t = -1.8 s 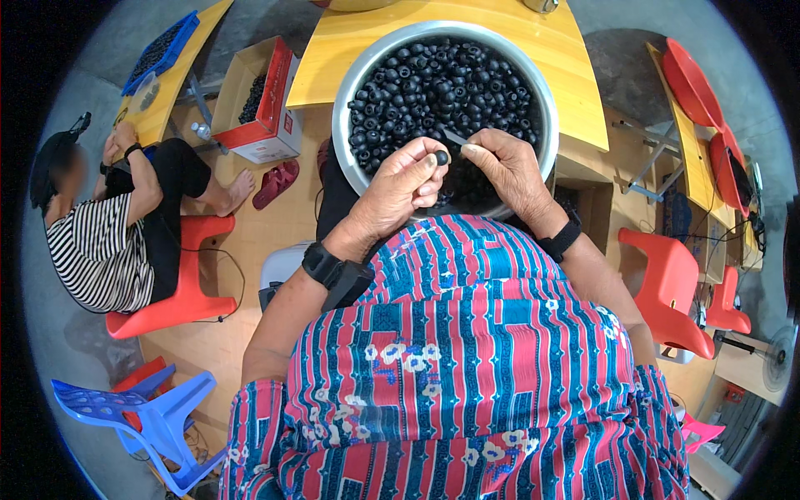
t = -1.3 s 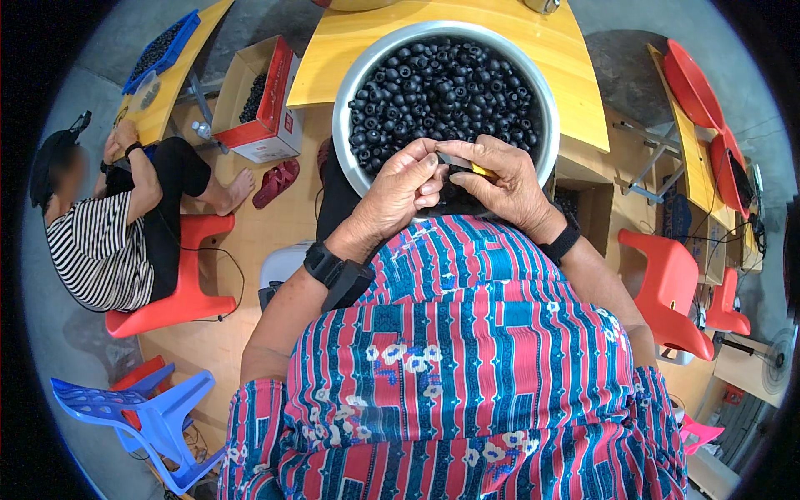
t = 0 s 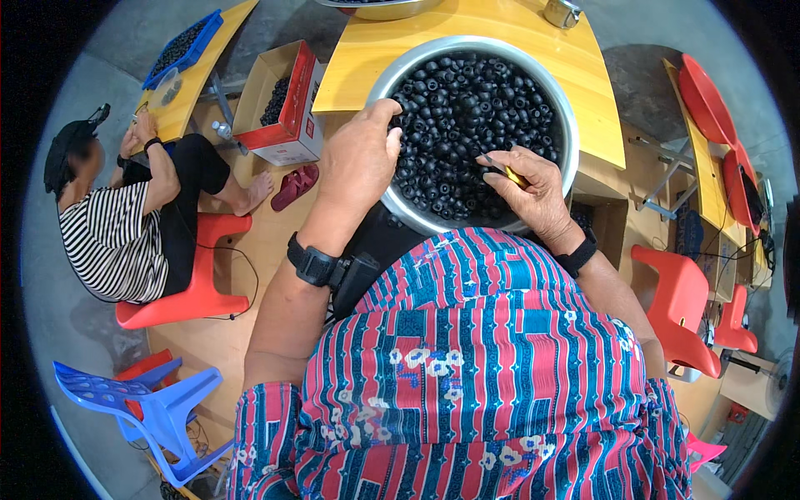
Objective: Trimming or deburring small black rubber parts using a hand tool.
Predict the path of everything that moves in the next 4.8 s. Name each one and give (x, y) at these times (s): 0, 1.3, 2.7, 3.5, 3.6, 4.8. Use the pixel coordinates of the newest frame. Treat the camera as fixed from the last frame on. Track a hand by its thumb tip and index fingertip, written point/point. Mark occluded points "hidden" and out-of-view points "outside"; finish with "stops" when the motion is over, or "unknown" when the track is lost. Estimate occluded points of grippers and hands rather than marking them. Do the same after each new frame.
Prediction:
small knife with yellow handle: (504, 170) (507, 163) (482, 178) (483, 174) (483, 174) (491, 142)
left hand: (396, 132)/(393, 110) (435, 141)/(438, 135) (454, 158)/(468, 164) stops
right hand: (490, 179)/(484, 159) (488, 175)/(485, 154) (482, 190)/(487, 177) (483, 185)/(489, 174) (483, 185)/(489, 174) (497, 158)/(498, 159)

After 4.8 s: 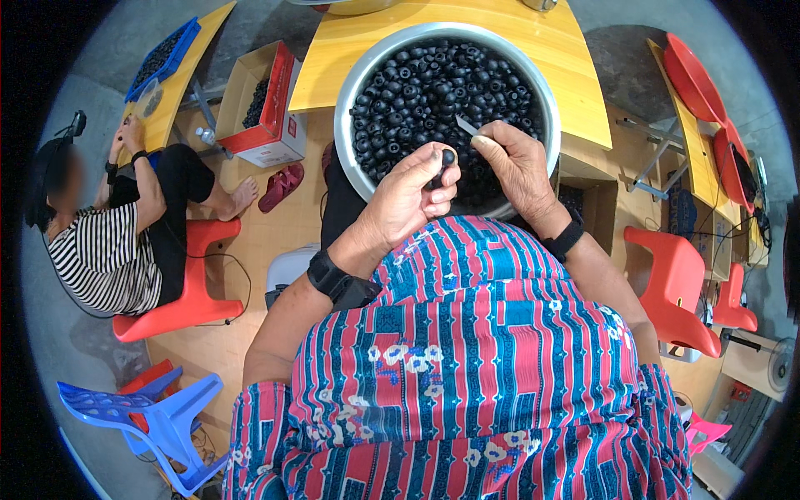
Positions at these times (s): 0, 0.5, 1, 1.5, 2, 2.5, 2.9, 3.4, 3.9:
small knife with yellow handle: (470, 129) (462, 161) (462, 161) (468, 137) stops
small black rubber part: (448, 157) (443, 152) (444, 152) (424, 157) hidden hidden hidden hidden hidden
left hand: (435, 150)/(449, 158) (430, 149)/(442, 156) (432, 152)/(445, 155) (406, 135)/(431, 145) (403, 140)/(403, 120) (401, 142)/(407, 125) (406, 137)/(410, 127) (414, 181)/(421, 170) (410, 210)/(418, 198)
right hand: (476, 145)/(478, 146) (465, 168)/(467, 162) (463, 170)/(465, 163) (475, 152)/(476, 148) stops

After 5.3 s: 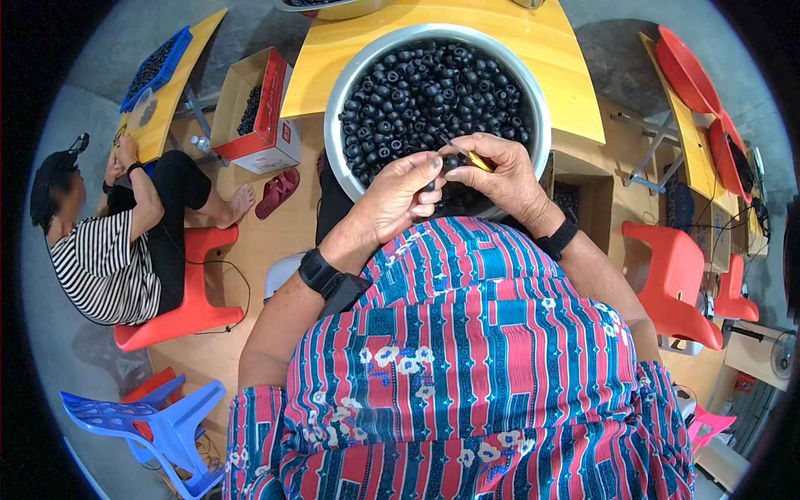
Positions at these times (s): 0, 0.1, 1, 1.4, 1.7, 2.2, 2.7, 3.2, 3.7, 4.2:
small knife with yellow handle: (470, 155) (470, 156) (450, 167) (451, 166) (447, 159) (474, 156) (463, 172) (462, 182) (455, 171) (455, 169)
small black rubber part: (450, 162) (451, 162) (435, 160) (436, 160) (436, 164) (442, 167) (434, 160) (429, 154) (436, 163) (437, 163)
left hand: (435, 158)/(445, 163) (436, 159)/(447, 165) (425, 160)/(440, 158) (427, 161)/(441, 159) (428, 163)/(440, 163) (434, 166)/(444, 165) (424, 157)/(438, 155) (418, 152)/(432, 152) (427, 163)/(440, 160) (429, 163)/(440, 162)
right hand: (451, 174)/(449, 150) (450, 176)/(448, 151) (451, 178)/(461, 167) (453, 177)/(461, 167) (454, 169)/(463, 166) (458, 172)/(454, 152) (451, 184)/(441, 151) (453, 192)/(447, 166) (452, 183)/(457, 163) (454, 182)/(458, 163)

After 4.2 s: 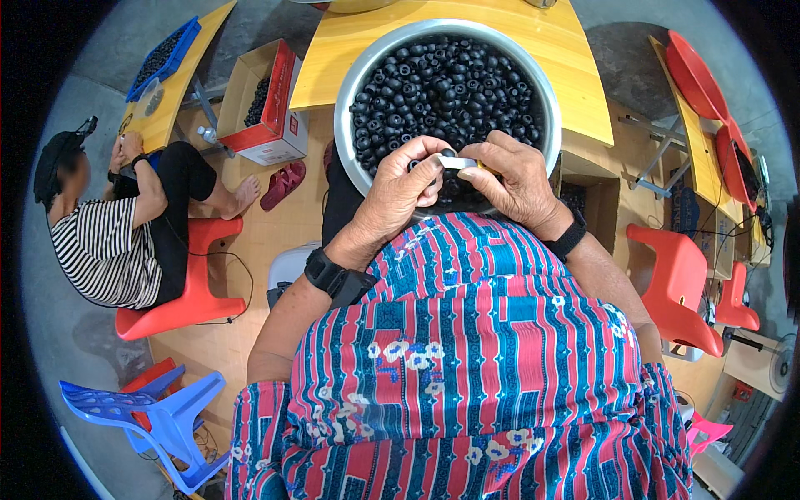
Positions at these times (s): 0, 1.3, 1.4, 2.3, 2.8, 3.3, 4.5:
small knife with yellow handle: (465, 162) hidden hidden (461, 131) (461, 133) (460, 133) hidden
small black rubber part: (448, 156) (592, 171) (600, 175) hidden hidden hidden hidden
left hand: (439, 156)/(450, 156) (596, 152)/(590, 157) (618, 153)/(607, 154) (386, 166)/(401, 133) (387, 173)/(378, 116) (420, 165)/(422, 122) (432, 146)/(448, 108)
right hand: (464, 175)/(468, 157) (457, 168)/(459, 144) (454, 169)/(456, 145) (472, 144)/(472, 142) stops

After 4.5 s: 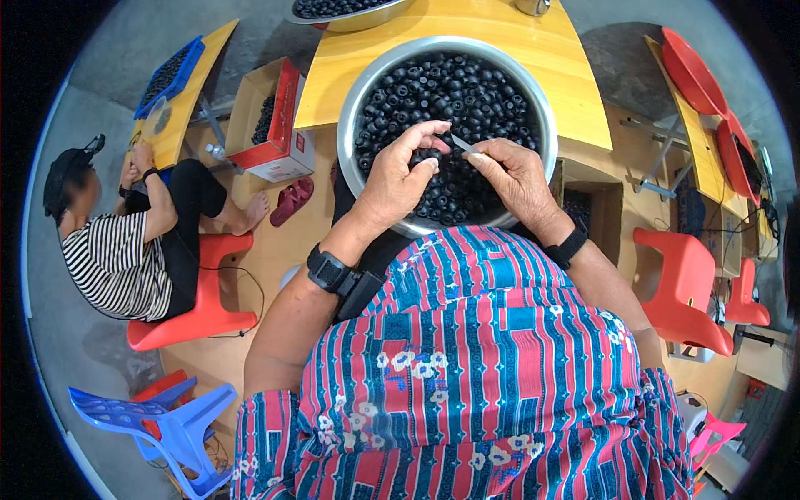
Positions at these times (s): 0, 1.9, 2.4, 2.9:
small knife with yellow handle: hidden (463, 172) (461, 174) (479, 166)
left hand: (433, 163)/(446, 125) (429, 162)/(438, 155) stops

